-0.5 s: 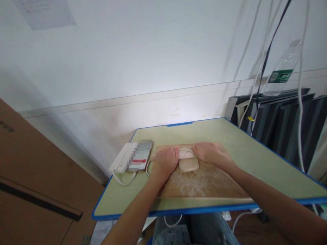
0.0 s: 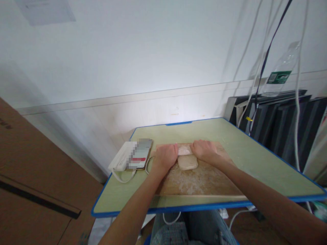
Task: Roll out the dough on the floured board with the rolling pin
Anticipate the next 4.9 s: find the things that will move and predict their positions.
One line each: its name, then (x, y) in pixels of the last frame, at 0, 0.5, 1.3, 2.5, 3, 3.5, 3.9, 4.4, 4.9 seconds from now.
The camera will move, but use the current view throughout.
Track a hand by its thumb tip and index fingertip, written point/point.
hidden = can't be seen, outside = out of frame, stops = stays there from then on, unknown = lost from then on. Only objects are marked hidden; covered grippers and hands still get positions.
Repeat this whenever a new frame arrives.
left hand: (176, 148)/(171, 151) (176, 148)/(171, 149) (177, 149)/(173, 146) (174, 145)/(171, 142) (173, 141)/(171, 139) unknown

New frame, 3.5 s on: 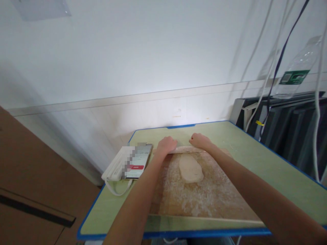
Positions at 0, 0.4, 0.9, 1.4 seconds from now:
wooden rolling pin: (187, 151) (187, 153) (187, 156) (188, 159)

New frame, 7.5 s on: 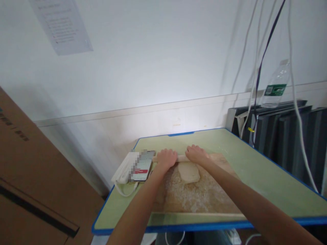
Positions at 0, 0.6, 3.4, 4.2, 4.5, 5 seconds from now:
wooden rolling pin: (184, 159) (184, 160) (184, 156) (184, 153) (187, 142) (189, 143)
left hand: (174, 157)/(171, 152) (175, 156)/(171, 158) (174, 154)/(171, 152) (172, 151)/(175, 151) (178, 155)/(182, 154) (186, 163)/(190, 156)

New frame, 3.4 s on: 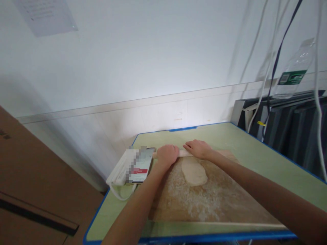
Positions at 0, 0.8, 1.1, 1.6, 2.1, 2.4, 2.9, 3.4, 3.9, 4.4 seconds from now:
wooden rolling pin: (187, 154) (187, 151) (191, 138) (192, 139) (192, 141) (192, 141) (192, 141) (192, 143) (211, 173) (210, 178)
flat oval piece of dough: (193, 171) (193, 172) (193, 171) (195, 172) (195, 167) (195, 162) (207, 183) stops
left hand: (176, 152)/(172, 149) (173, 148)/(177, 149) (180, 153)/(186, 151) (190, 162)/(194, 154) (205, 184)/(206, 165) (200, 172)/(201, 156) (214, 206)/(227, 189) (209, 182)/(209, 169) (191, 165)/(192, 168) (194, 167)/(193, 169)
right hand: (184, 147)/(188, 150) (190, 151)/(190, 152) (195, 141)/(192, 138) (195, 141)/(193, 139) (195, 141)/(193, 140) (195, 141)/(193, 140) (195, 142)/(193, 141) (195, 141)/(199, 146) (223, 164)/(229, 175) (224, 170)/(224, 175)

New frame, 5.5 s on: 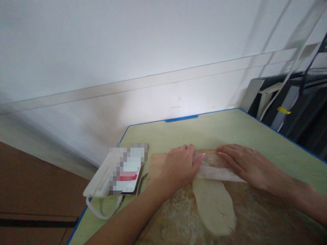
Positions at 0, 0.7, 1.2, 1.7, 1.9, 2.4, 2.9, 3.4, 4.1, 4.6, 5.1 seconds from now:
wooden rolling pin: (216, 174) (204, 161) (203, 156) (204, 160) (207, 165) (213, 193) (204, 183) (200, 173) (198, 160) (196, 156) (195, 164)
flat oval piece of dough: (213, 202) (211, 197) (210, 193) (208, 190) (208, 191) (213, 197) (210, 196) (211, 199) (210, 196) (206, 189) (207, 188)
left hand: (203, 155)/(193, 156) (193, 142)/(188, 149) (190, 139)/(187, 144) (188, 143)/(186, 148) (193, 152)/(189, 155) (197, 206)/(193, 195) (193, 193)/(189, 175) (192, 175)/(185, 160) (184, 151)/(180, 157) (182, 145)/(179, 147) (184, 160)/(180, 157)
right hand: (223, 155)/(218, 158) (215, 157)/(215, 156) (210, 146)/(215, 154) (214, 152)/(212, 154) (217, 161)/(214, 160) (238, 198)/(227, 186) (211, 183)/(204, 161) (203, 163)/(199, 155) (198, 143)/(204, 150) (195, 140)/(200, 147) (207, 157)/(207, 159)

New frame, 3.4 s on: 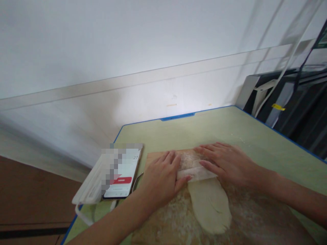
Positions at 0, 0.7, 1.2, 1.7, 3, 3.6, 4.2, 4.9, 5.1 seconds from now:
wooden rolling pin: (197, 174) (195, 159) (193, 155) (192, 164) (197, 158) (198, 160) (198, 163) (198, 164) (199, 166)
flat oval piece of dough: (209, 201) (208, 197) (204, 189) (204, 189) (207, 196) (206, 193) (204, 192) (205, 193) (206, 195)
left hand: (189, 176)/(182, 161) (181, 151)/(177, 157) (179, 145)/(175, 146) (181, 161)/(177, 158) (187, 140)/(180, 149) (183, 146)/(178, 153) (183, 152)/(180, 158) (183, 157)/(178, 162) (181, 158)/(176, 164)
right hand: (200, 163)/(196, 154) (195, 142)/(201, 149) (192, 139)/(197, 146) (204, 157)/(204, 158) (205, 142)/(208, 149) (207, 147)/(210, 154) (207, 153)/(203, 154) (209, 155)/(212, 161) (210, 158)/(214, 163)

